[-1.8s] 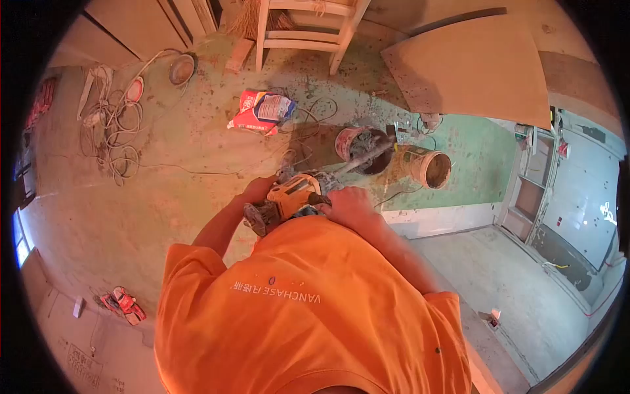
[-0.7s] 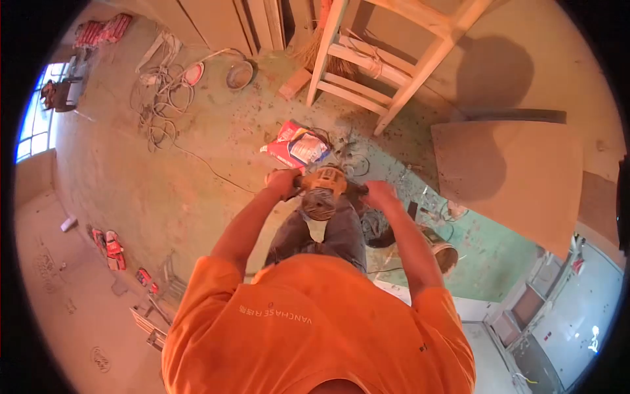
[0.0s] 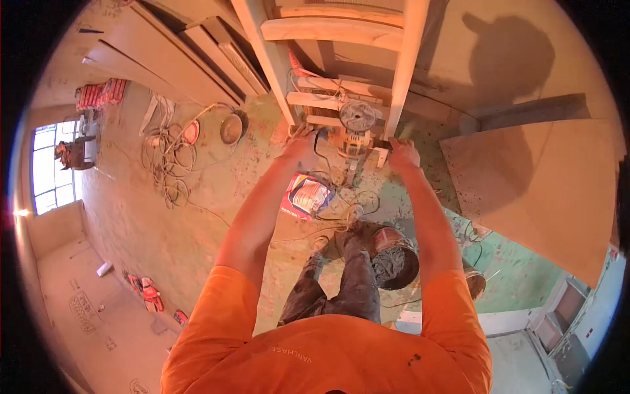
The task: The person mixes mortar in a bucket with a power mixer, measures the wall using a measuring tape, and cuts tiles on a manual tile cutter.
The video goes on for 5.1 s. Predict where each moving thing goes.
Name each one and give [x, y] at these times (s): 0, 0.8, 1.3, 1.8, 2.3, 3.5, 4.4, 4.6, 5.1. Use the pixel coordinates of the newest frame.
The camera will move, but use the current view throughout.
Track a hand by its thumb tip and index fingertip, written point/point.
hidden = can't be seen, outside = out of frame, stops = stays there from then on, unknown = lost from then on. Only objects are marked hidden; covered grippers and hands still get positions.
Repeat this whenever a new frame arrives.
left hand: [314, 154]/[316, 129] [262, 291]/[259, 277] [272, 276]/[268, 270] [312, 324]/[313, 313] [358, 337]/[361, 324] [343, 323]/[343, 309] [377, 328]/[372, 320] [448, 387]/[448, 367] unknown
right hand: [389, 153]/[392, 139] [394, 316]/[395, 317] [368, 330]/[369, 327] [389, 353]/[389, 350] [379, 358]/[376, 356] [392, 359]/[393, 355] [426, 348]/[424, 345] [432, 340]/[430, 338] [426, 351]/[424, 347]

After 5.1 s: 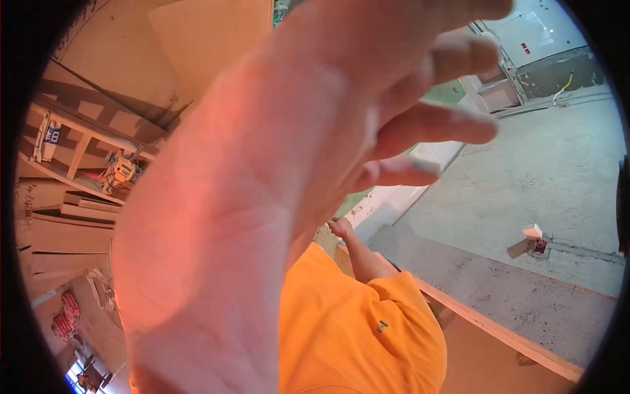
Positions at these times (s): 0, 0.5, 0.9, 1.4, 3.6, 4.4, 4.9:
left hand: outside/[486, 157] outside/[366, 173] [136, 363]/[119, 218] unknown
right hand: [325, 224]/[328, 224] [332, 232]/[336, 234] [321, 210]/[323, 210] [322, 222]/[322, 227] [367, 273]/[360, 273] [409, 218]/[408, 222] [446, 174]/[443, 177]

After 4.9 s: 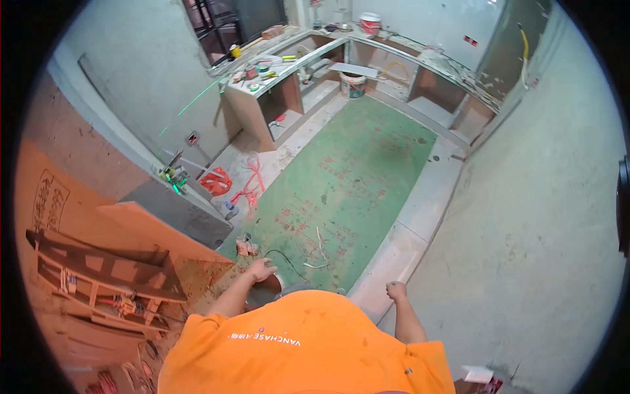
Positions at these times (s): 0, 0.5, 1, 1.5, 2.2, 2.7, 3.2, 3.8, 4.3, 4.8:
yellow tape measure: [254, 87] [254, 87] [254, 87] [254, 87] [254, 87] [254, 94] [337, 54] [405, 59] [437, 59] [463, 72]
small black marker: hidden hidden hidden hidden hidden [353, 91] [351, 65] [399, 57] hidden hidden
left hand: [275, 269]/[271, 263] [280, 254]/[274, 254] [328, 163]/[323, 164] [284, 157]/[278, 161] [258, 94]/[248, 95] [256, 98]/[250, 99] [339, 60]/[335, 63] [401, 58]/[401, 59] [436, 61]/[435, 63] [451, 45]/[450, 46]
right hand: [387, 286]/[388, 289] [385, 272]/[386, 278] [405, 206]/[404, 211] [392, 158]/[393, 160] [364, 116]/[367, 120] [350, 90]/[352, 94] [349, 62]/[350, 68] [406, 67]/[403, 68] [435, 63]/[436, 68] [455, 92]/[452, 94]

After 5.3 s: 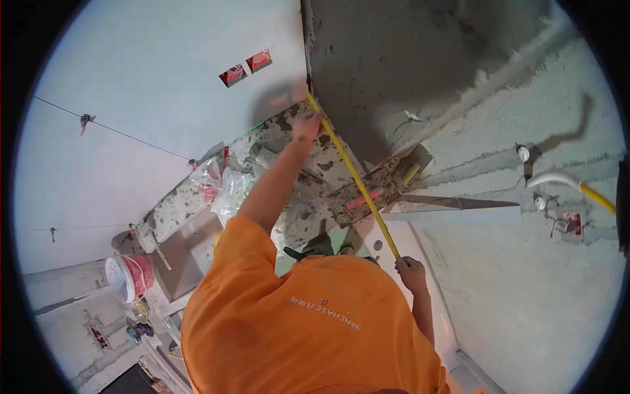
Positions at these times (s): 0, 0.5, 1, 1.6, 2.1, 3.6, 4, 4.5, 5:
yellow tape measure: [403, 263] [410, 226] [416, 217] [416, 220] [419, 219] [415, 215] [406, 213] [401, 215] [398, 211]
left hand: [322, 115]/[323, 119] [322, 88]/[324, 94] [321, 88]/[323, 96] [319, 162]/[317, 170] [343, 206]/[338, 208] [341, 210]/[338, 209] [336, 199]/[335, 200] [325, 115]/[330, 117] [331, 108]/[334, 112]
right hand: [400, 262]/[398, 264] [410, 229]/[408, 233] [416, 224]/[415, 229] [417, 222]/[416, 229] [420, 221]/[419, 228] [414, 216]/[414, 223] [405, 214]/[405, 222] [400, 215]/[404, 220] [398, 218]/[402, 220]

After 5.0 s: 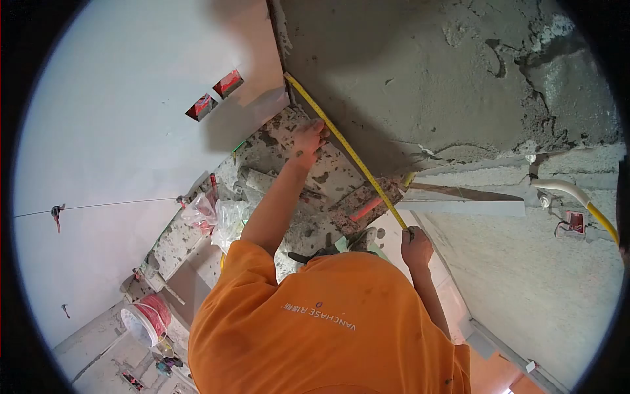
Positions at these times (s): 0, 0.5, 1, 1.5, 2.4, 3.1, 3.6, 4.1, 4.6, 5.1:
yellow tape measure: [408, 233] [403, 235] [406, 228] [414, 221] [563, 325] hidden hidden hidden hidden hidden
small black marker: hidden hidden hidden hidden hidden hidden [424, 268] [415, 254] [410, 248] [408, 254]
left hand: [320, 122]/[325, 125] [320, 119]/[324, 121] [315, 116]/[320, 118] [318, 113]/[321, 115] [313, 10]/[341, 17] [451, 233]/[452, 221] [427, 296]/[430, 287] [419, 274]/[419, 268] [413, 266]/[409, 262] [411, 269]/[406, 266]
right hand: [407, 233]/[410, 232] [403, 233]/[405, 231] [406, 227]/[407, 227] [412, 219]/[415, 222] [551, 280]/[554, 280] unknown

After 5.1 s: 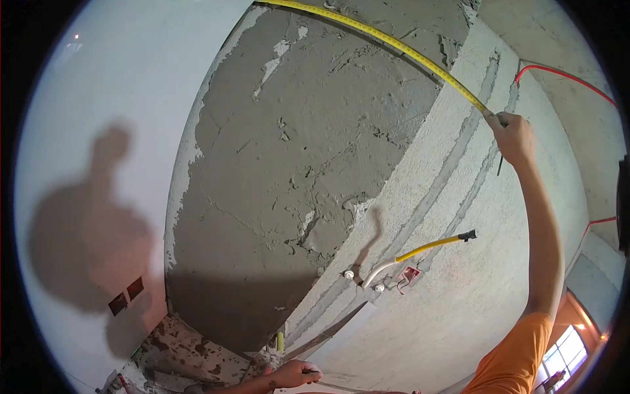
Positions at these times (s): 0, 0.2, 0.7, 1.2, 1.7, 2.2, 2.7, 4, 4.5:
yellow tape measure: [497, 121] [493, 123] [487, 126] [495, 124] [491, 119] [487, 126] [489, 125] [396, 332] outside
left hand: [319, 376]/[316, 380] [320, 379]/[318, 382] [322, 380]/[321, 382] [315, 378]/[315, 380] [316, 378]/[315, 380] [315, 382]/[314, 384] [317, 382]/[316, 384] outside outside
right hand: [489, 115]/[503, 133] [485, 117]/[497, 134] [483, 123]/[494, 138] [486, 114]/[500, 135] [483, 114]/[498, 134] [479, 119]/[493, 138] [481, 120]/[495, 138] [394, 337]/[399, 335] outside

